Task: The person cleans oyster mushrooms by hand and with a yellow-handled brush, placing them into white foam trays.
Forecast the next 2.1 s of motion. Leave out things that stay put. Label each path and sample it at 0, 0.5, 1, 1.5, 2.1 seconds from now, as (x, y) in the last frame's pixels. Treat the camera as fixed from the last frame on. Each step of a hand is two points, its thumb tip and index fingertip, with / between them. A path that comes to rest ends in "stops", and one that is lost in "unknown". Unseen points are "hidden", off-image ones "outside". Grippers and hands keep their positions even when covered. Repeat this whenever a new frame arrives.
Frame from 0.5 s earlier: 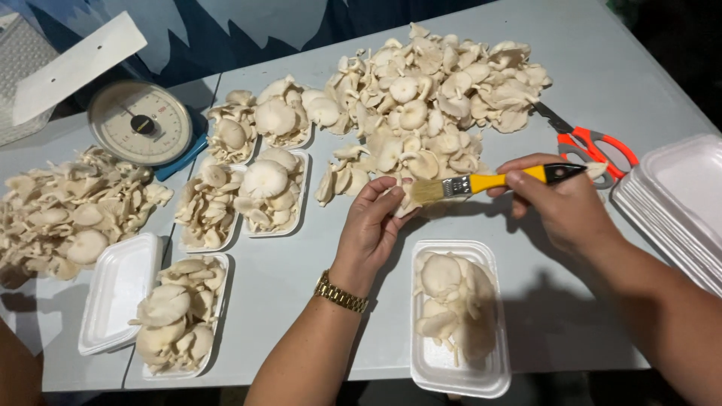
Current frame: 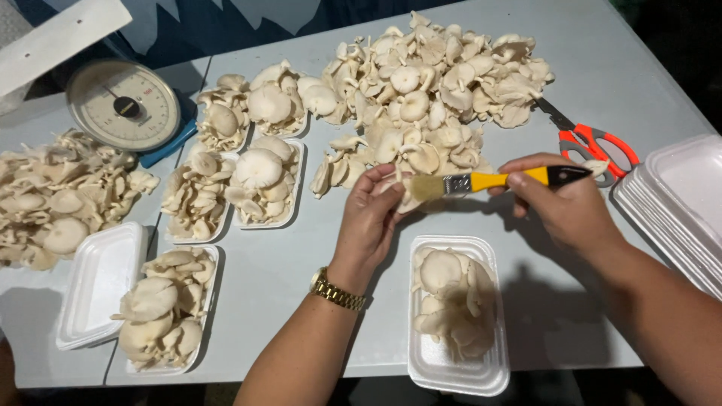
yellow-handled paintbrush: (496, 180) (487, 198) (518, 175) (513, 183) (512, 173)
left hand: (402, 188)/(395, 170) (398, 190)/(381, 166) (393, 182)/(382, 170) (394, 183)/(377, 167) (408, 201)/(401, 188)
right hand: (511, 176)/(501, 173) (500, 196)/(489, 189) (539, 173)/(526, 167) (522, 181)/(514, 172) (534, 160)/(521, 163)

